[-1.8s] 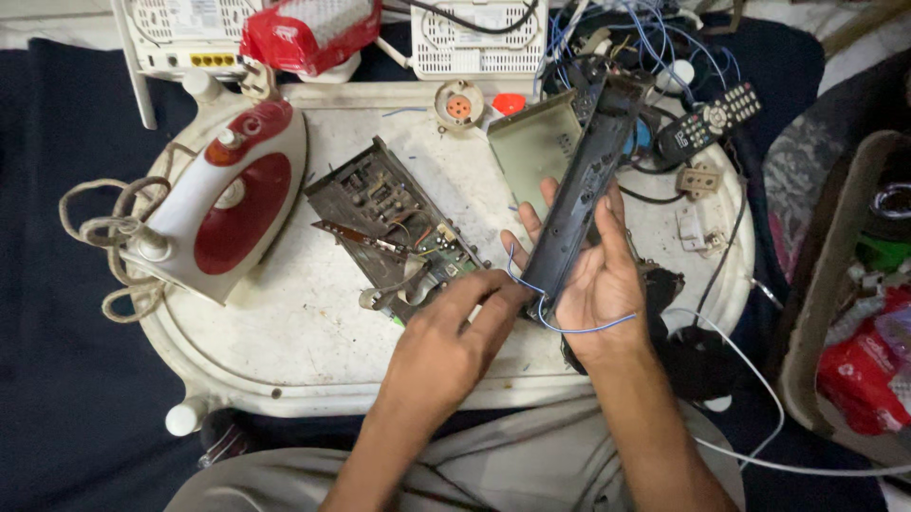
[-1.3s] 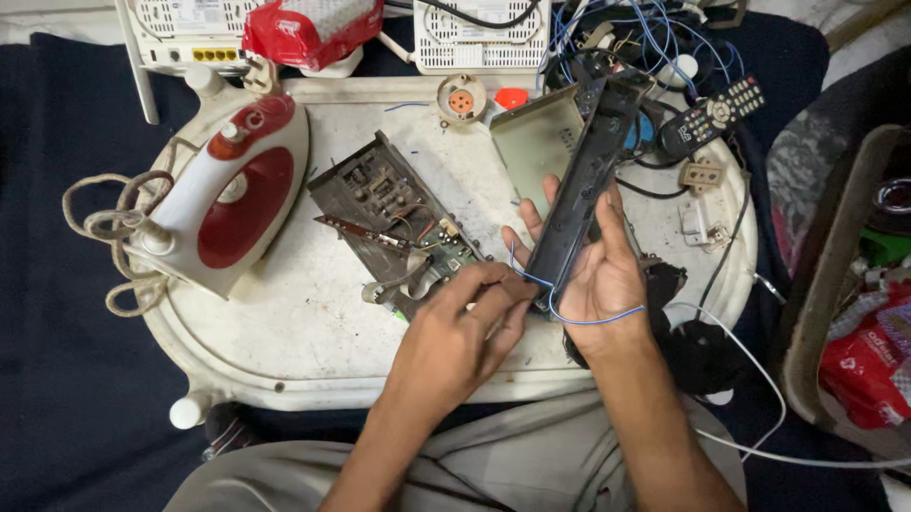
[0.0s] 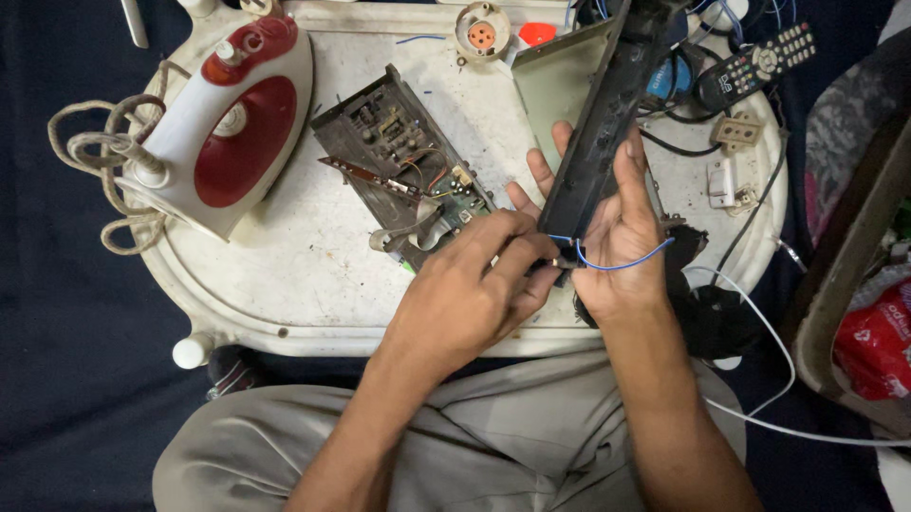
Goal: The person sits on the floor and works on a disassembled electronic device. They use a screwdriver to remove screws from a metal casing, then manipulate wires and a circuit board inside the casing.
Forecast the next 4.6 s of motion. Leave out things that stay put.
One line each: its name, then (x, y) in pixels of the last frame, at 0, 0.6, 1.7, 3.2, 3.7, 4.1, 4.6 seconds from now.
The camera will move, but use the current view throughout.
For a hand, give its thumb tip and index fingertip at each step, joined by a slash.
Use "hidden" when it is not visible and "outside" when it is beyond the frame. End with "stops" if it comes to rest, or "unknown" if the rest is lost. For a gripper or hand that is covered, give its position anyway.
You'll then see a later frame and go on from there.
long black plastic panel: (605, 128) (605, 133) (558, 170) (552, 190) (548, 182) stops
small switch with blue wires: (557, 256) (554, 257) (529, 260) (539, 273) stops
left hand: (548, 278)/(545, 252) (541, 273)/(542, 251) (524, 271)/(521, 259) (556, 281)/(539, 230) (550, 279)/(556, 231) (493, 269)/(492, 208) (272, 123)/(195, 45)
right hand: (631, 154)/(620, 113) (636, 156)/(622, 116) (580, 170)/(563, 153) (628, 196)/(633, 154) (590, 210)/(586, 172) (506, 216)/(490, 168) (328, 174)/(334, 96)

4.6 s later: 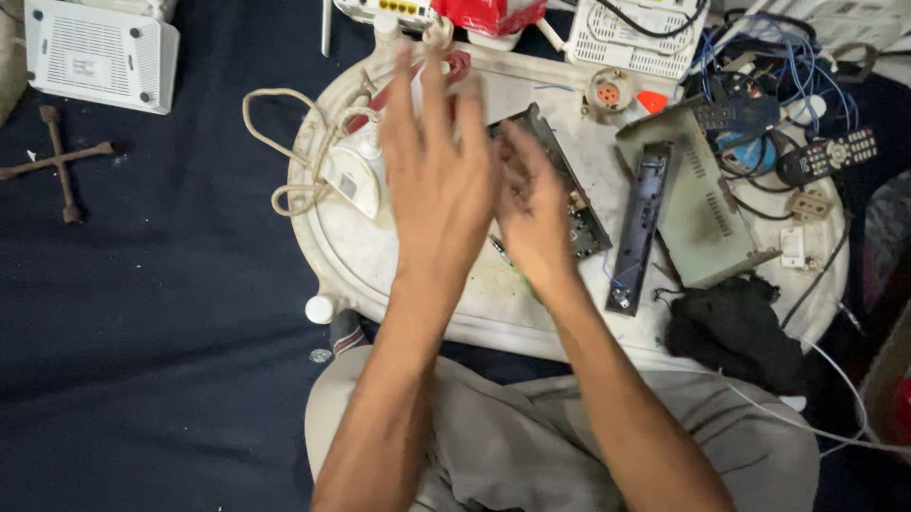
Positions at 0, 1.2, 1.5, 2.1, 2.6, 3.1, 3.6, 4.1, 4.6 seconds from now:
long black plastic panel: (639, 228) (639, 228) (639, 228) (639, 228) (639, 228) (639, 228) (639, 228) (639, 228) (661, 219)
red and white clothes iron: (373, 135) (308, 70) outside outside (35, 231) (35, 231) hidden hidden hidden
small switch with blue wires: (622, 294) (622, 294) (622, 294) (622, 294) (622, 294) hidden hidden hidden (646, 289)
left hand: (475, 126)/(465, 67) (321, 117)/(257, 66) (4, 125)/outside (71, 145)/outside (434, 126)/(373, 107) (655, 210)/(642, 179) (655, 245)/(665, 215) (636, 267)/(628, 237) (640, 273)/(626, 233)
right hand: (485, 172)/(502, 119) (342, 108)/(324, 83) (172, 244)/(164, 191) (212, 224)/(219, 181) (439, 128)/(439, 90) (634, 201)/(647, 161) (709, 228)/(723, 199) (652, 257)/(672, 228) (635, 258)/(642, 234)

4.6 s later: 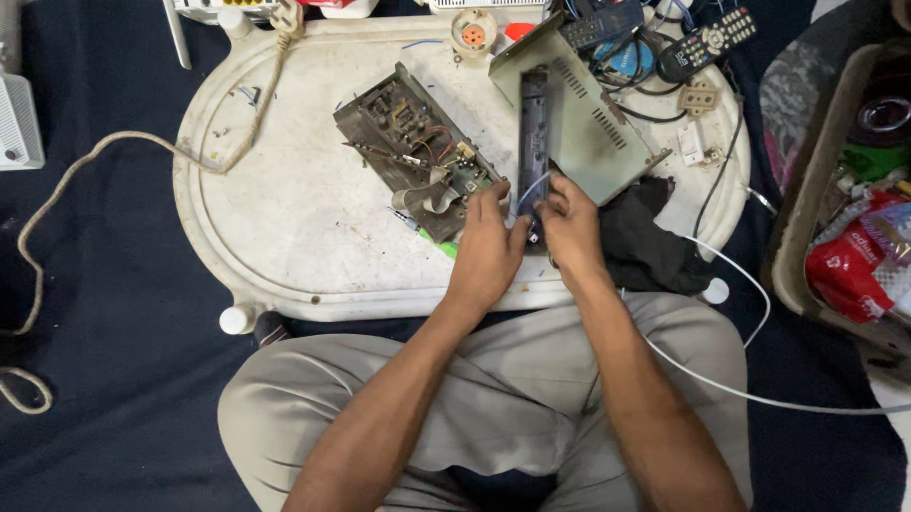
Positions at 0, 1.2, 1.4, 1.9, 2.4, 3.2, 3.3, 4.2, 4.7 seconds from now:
long black plastic panel: (532, 159) (526, 132) (531, 131) (540, 124) (572, 120) (606, 104) (609, 101) (632, 89) (623, 93)
small switch with blue wires: (531, 233) (518, 212) (519, 213) (524, 205) (532, 191) (540, 186) (541, 183) (556, 171) (538, 169)
left hand: (526, 219)/(503, 182) (526, 242)/(527, 208) (520, 231)/(528, 205) (519, 224)/(523, 189) (526, 209)/(521, 186) (531, 208)/(530, 184) (532, 206)/(532, 180) (553, 196)/(549, 173) (526, 191)/(515, 153)
right hand: (536, 203)/(539, 177) (535, 199)/(538, 165) (532, 198)/(538, 164) (541, 190)/(546, 156) (551, 185)/(565, 151) (572, 175)/(598, 131) (572, 176)/(604, 126) (589, 183)/(635, 110) (582, 190)/(633, 107)

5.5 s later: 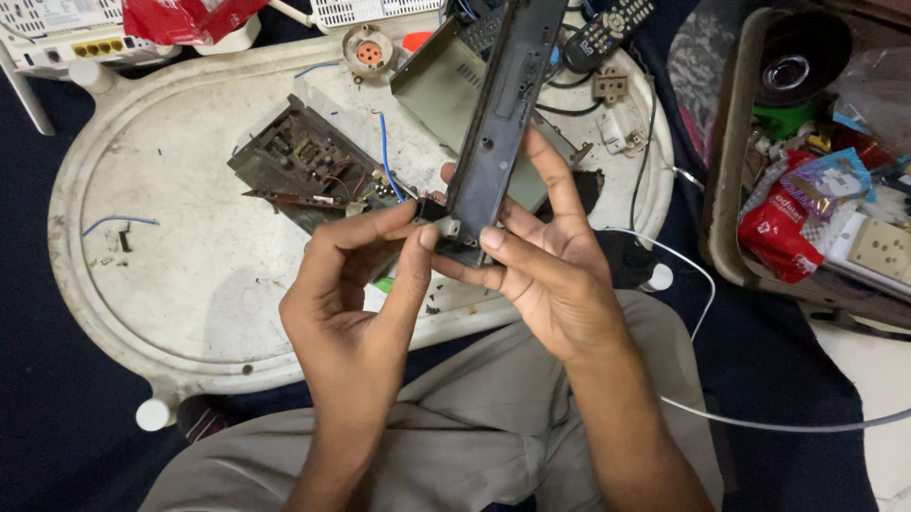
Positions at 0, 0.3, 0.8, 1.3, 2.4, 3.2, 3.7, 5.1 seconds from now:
long black plastic panel: (503, 121) (493, 127) (492, 134) (483, 143) (469, 127) (467, 127) (463, 130) (474, 128)
small switch with blue wires: (434, 216) (431, 218) (437, 223) (438, 223) (417, 229) (421, 227) (426, 232) (437, 232)
left hand: (426, 243)/(403, 213) (424, 244)/(402, 214) (432, 247)/(406, 218) (434, 248)/(412, 223) (403, 248)/(394, 222) (412, 248)/(396, 223) (426, 259)/(414, 238) (439, 287)/(439, 243)
right hand: (493, 236)/(528, 125) (492, 234)/(518, 131) (493, 239)/(517, 134) (483, 243)/(520, 132) (469, 246)/(497, 131) (464, 244)/(492, 136) (478, 228)/(481, 140) (475, 233)/(494, 136)

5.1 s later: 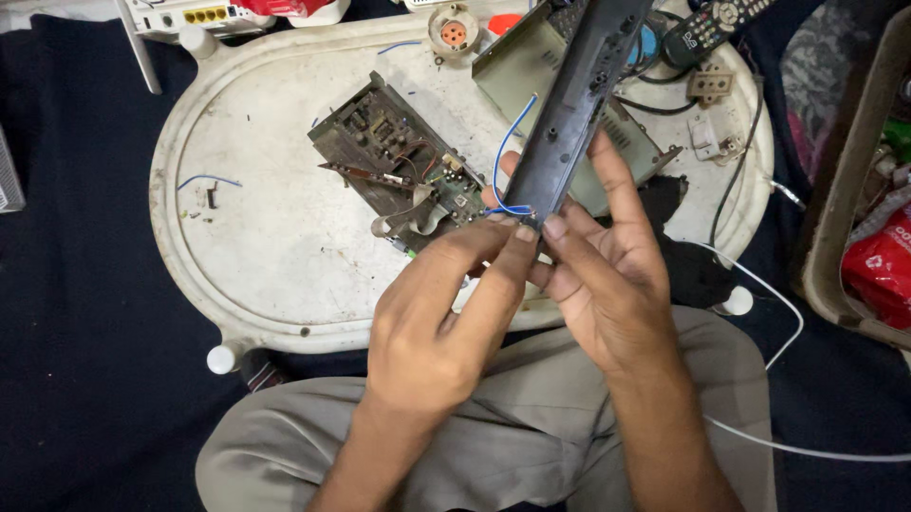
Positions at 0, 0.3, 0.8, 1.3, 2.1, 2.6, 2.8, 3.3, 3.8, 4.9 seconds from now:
long black plastic panel: (572, 114) (565, 116) (563, 126) (559, 131) (545, 136) (550, 132) (549, 133) (549, 134) (548, 136) (556, 131)
small switch with blue wires: (521, 219) (517, 221) (513, 227) (510, 229) (499, 235) (504, 232) (504, 231) (505, 234) (505, 236) (518, 224)
left hand: (514, 276)/(523, 230) (506, 279)/(520, 235) (474, 252)/(487, 226) (495, 251)/(491, 227) (484, 253)/(479, 222) (487, 252)/(489, 218) (491, 249)/(487, 220) (490, 258)/(486, 229) (484, 254)/(489, 227) (457, 280)/(453, 272)
right hand: (557, 225)/(591, 125) (546, 238)/(587, 128) (551, 237)/(578, 128) (541, 242)/(572, 135) (534, 241)/(563, 134) (534, 237)/(563, 136) (533, 236)/(560, 136) (535, 235)/(562, 135) (535, 237)/(562, 136) (538, 229)/(566, 143)

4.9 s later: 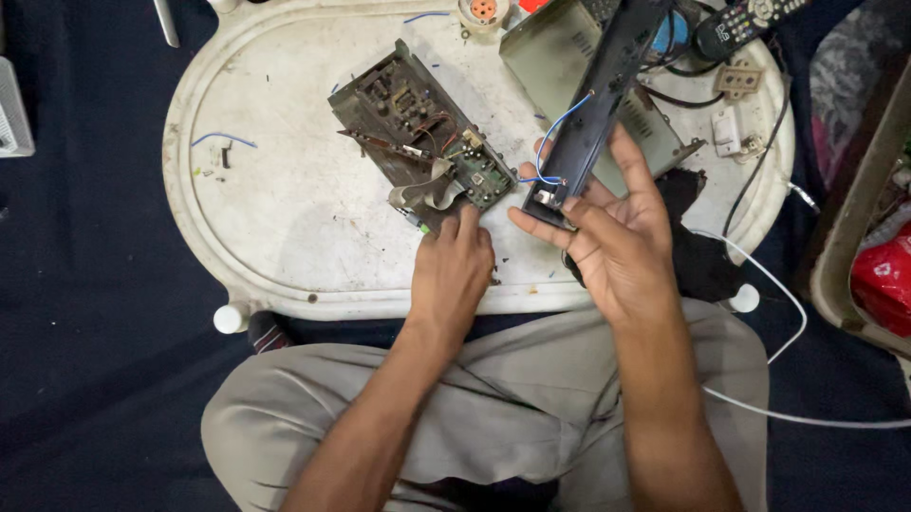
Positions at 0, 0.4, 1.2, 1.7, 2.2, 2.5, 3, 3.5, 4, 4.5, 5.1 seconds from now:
long black plastic panel: (595, 102) (592, 99) (570, 104) (561, 103) (561, 106) (557, 104) (552, 102) (549, 104) (542, 109) stops
green-handled screwdriver: (421, 226) (480, 234) (473, 171) (472, 178) (482, 185) (490, 192) (501, 195) (492, 187) (501, 196) (503, 204) (502, 213)
small switch with blue wires: (547, 195) (542, 200) (529, 197) (522, 199) (522, 201) (526, 195) hidden hidden hidden hidden hidden
left hand: (474, 252)/(470, 244) (483, 252)/(477, 223) (476, 195)/(460, 139) (481, 200)/(461, 146) (495, 209)/(470, 162) (504, 211)/(474, 170) (515, 209)/(481, 165) (510, 206)/(472, 163) (521, 207)/(481, 168) (524, 204)/(504, 148) (521, 219)/(491, 178)
right hand: (568, 200)/(602, 117) (563, 206)/(595, 122) (552, 202)/(579, 118) (545, 202)/(572, 116) (544, 201)/(568, 120) (542, 204)/(570, 124) (538, 207)/(566, 123) (540, 208)/(565, 128) (534, 214)/(556, 130) (535, 214)/(554, 132) (535, 215)/(551, 140)

